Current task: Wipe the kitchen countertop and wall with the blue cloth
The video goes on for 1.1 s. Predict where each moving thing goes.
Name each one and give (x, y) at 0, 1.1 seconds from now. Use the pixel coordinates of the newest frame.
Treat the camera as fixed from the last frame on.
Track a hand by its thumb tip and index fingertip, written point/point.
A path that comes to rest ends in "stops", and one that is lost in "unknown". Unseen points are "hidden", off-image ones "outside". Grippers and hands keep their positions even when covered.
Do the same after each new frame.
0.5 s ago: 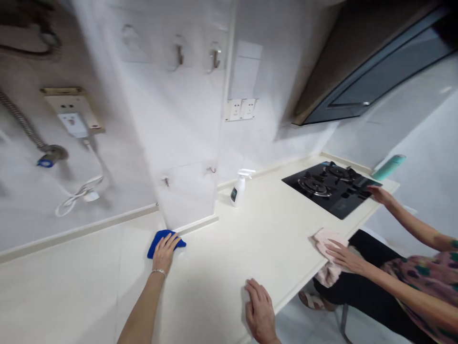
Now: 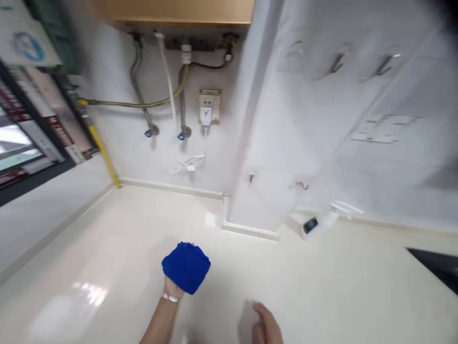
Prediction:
blue cloth: (186, 266) (205, 334)
right hand: (258, 324)/(256, 310) outside/(203, 328)

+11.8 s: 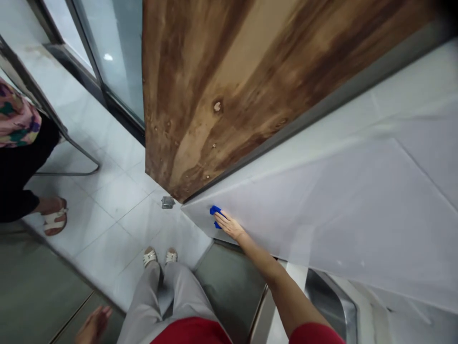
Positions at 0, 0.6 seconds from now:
blue cloth: (216, 216) (221, 232)
left hand: (99, 308)/(102, 308) (138, 294)/(138, 287)
right hand: (221, 225)/(214, 222) (220, 249)/(218, 242)

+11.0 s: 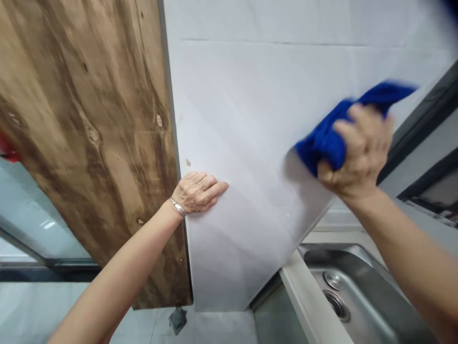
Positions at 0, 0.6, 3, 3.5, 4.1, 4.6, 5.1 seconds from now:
blue cloth: (343, 129) outside hidden (352, 182) (247, 228) (200, 270) (303, 196)
left hand: (215, 194)/(225, 186) (212, 190)/(220, 185) (219, 197)/(220, 194) (222, 196)/(220, 191) stops
right hand: (319, 139)/(344, 99) outside unknown

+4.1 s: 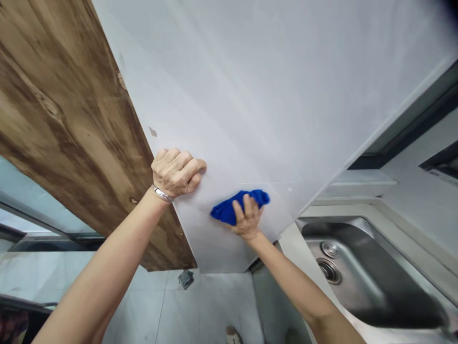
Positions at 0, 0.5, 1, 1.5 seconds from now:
blue cloth: (238, 205) (195, 243) (301, 169) (360, 139)
right hand: (224, 222)/(229, 205) (203, 247)/(197, 248) (290, 186)/(292, 170) (360, 147)/(419, 122)

